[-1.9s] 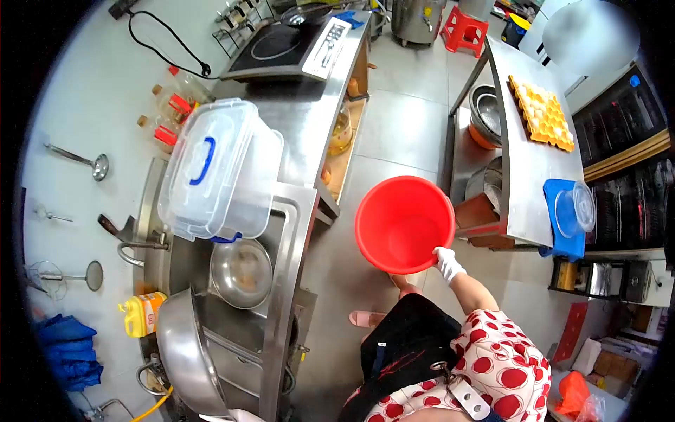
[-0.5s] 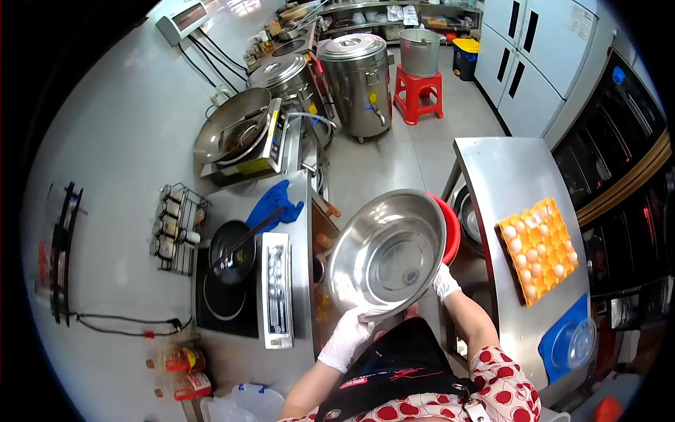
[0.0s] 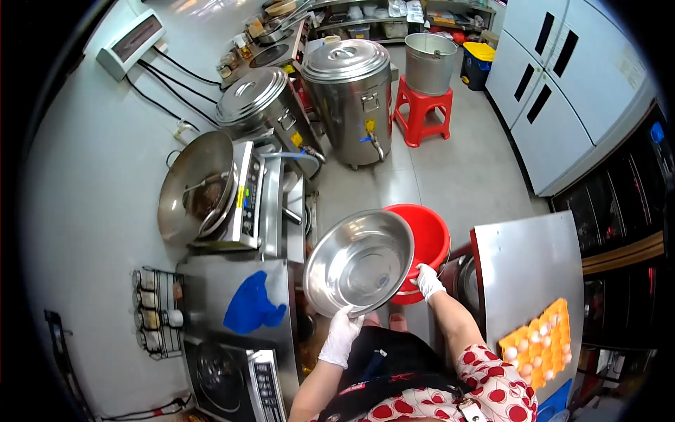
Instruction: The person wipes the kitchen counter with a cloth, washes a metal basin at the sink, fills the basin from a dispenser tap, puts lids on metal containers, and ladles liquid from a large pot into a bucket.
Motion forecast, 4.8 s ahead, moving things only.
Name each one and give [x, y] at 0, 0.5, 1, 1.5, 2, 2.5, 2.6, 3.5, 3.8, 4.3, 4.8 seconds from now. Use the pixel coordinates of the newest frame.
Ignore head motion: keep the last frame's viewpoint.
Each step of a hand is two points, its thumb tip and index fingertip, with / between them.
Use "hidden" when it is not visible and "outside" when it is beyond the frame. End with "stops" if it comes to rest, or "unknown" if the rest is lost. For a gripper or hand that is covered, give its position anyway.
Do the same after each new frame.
red plastic bucket: [425, 243] [396, 192] [374, 175] [366, 166] [366, 166] [366, 166] [366, 166] [385, 183] [381, 173] [371, 160] [371, 160]
stainless steel basin: [359, 263] [337, 199] [331, 198] [333, 214] [329, 210] [328, 214] [327, 209] [324, 193] [330, 194] [330, 187] [323, 191]
translucent blue hose: [272, 154] [272, 154] [272, 154] [272, 154] [241, 153] [237, 172] stops
left hand: [350, 305]/[357, 302] [333, 226]/[336, 228] [330, 218]/[330, 222] [332, 235]/[334, 239] [329, 228]/[332, 232] [329, 232]/[332, 236] [328, 228]/[330, 233] [322, 213]/[323, 214] [326, 213]/[326, 216] [325, 210]/[327, 211] [319, 210]/[320, 212]
right hand: [415, 267]/[419, 268] [396, 206]/[397, 212] [386, 195]/[385, 199] [304, 159]/[302, 147] [300, 158]/[300, 156] [311, 176]/[316, 178] [326, 174]/[329, 176] [395, 198]/[394, 201] [401, 182]/[401, 183] [367, 155]/[373, 163] [363, 178]/[364, 192]

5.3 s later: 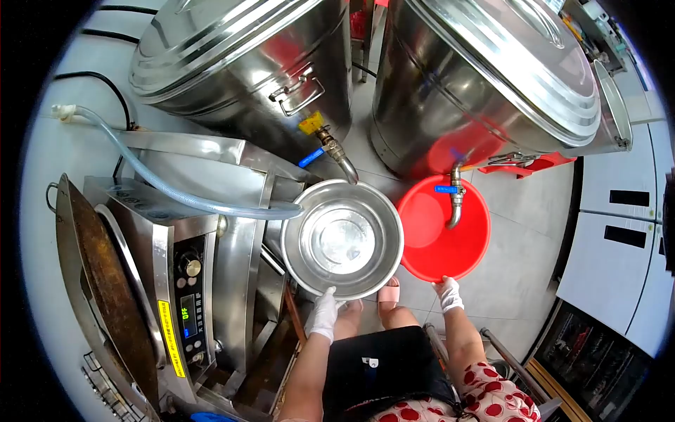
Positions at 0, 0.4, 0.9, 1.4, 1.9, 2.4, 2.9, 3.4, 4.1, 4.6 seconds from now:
stainless steel basin: [342, 238] [349, 223] [349, 222] [349, 220] [348, 219] [352, 218] stops
blue tap lever: [311, 157] [311, 157] [311, 157] [308, 159] [308, 161] [331, 167] [336, 159] [341, 156] [347, 160] [347, 160]
left hand: [334, 288]/[332, 284] [334, 272]/[331, 267] [334, 266]/[333, 265] [336, 260]/[333, 259] [336, 260]/[332, 261] [336, 259]/[332, 258] [336, 259]/[333, 256] [336, 260]/[332, 256] [335, 260]/[332, 256] [329, 258]/[323, 255]
right hand: [443, 275]/[441, 274] [460, 268]/[461, 265] [438, 219]/[437, 211] [315, 152]/[306, 150] [314, 147]/[307, 155] [326, 157]/[324, 166] [330, 157]/[331, 167] [334, 162]/[344, 163] [369, 150]/[372, 150] [377, 163]/[371, 172]

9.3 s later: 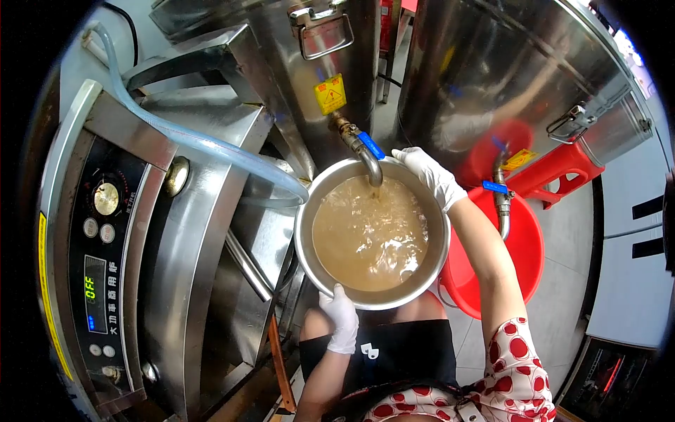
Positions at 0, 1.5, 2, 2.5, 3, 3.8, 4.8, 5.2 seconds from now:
left hand: [339, 285]/[332, 275] [344, 287]/[344, 284] stops
right hand: [396, 153]/[390, 165] [385, 143]/[384, 162] stops

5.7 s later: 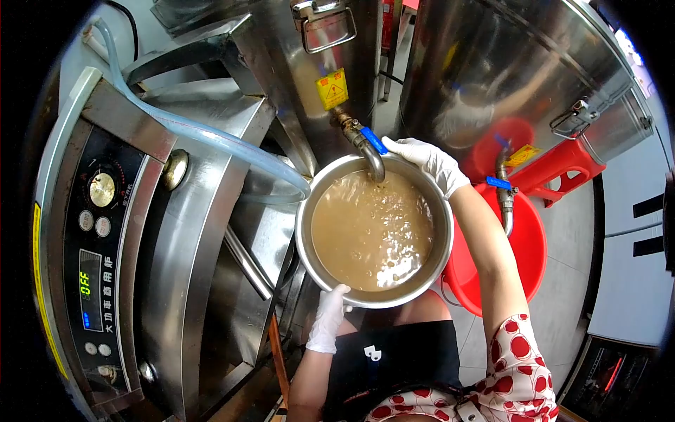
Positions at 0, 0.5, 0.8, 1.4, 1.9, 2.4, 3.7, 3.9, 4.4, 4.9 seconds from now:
blue tap lever: [374, 140] [374, 140] [374, 140] [374, 140] [374, 140] [373, 140] [356, 146] [348, 145] [339, 143] [337, 140]
right hand: [385, 140]/[379, 160] [386, 139]/[380, 161] [385, 139]/[381, 160] [388, 145]/[389, 159] [381, 152]/[381, 159] [382, 137]/[379, 156] [355, 145]/[368, 145] [348, 146]/[368, 146] [341, 147]/[356, 148] [339, 144]/[374, 141]

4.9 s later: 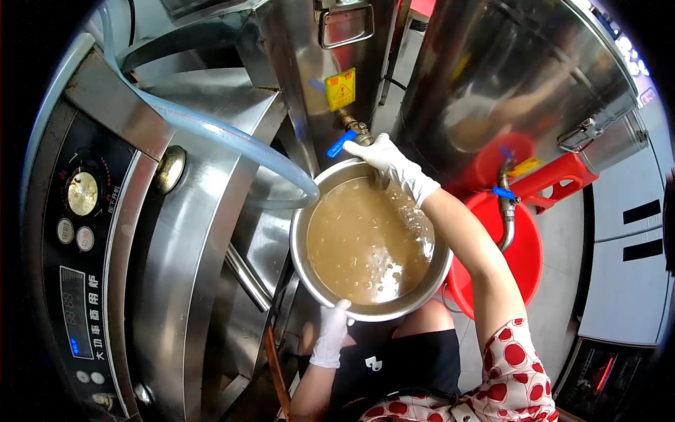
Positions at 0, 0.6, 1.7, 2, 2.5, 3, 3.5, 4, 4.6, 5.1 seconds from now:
stainless steel basin: [371, 239] [368, 242] [368, 242] [368, 242] [367, 245] [366, 244] [368, 252] [375, 258] [376, 285] [432, 323]
left hand: [349, 302]/[345, 293] [348, 304]/[344, 295] [346, 307]/[343, 297] [346, 307]/[342, 296] [345, 308]/[342, 301] [341, 308]/[339, 299] [339, 313]/[339, 305] [334, 315]/[332, 306] [327, 338]/[325, 331] [331, 400]/[330, 387]
right hand: [345, 147]/[378, 146] [339, 143]/[377, 145] [338, 142]/[367, 151] [336, 142]/[376, 143] [339, 142]/[376, 146] [348, 137]/[369, 155] [361, 142]/[378, 166] [391, 155]/[391, 177] [397, 199]/[402, 208] [478, 188]/[482, 200]

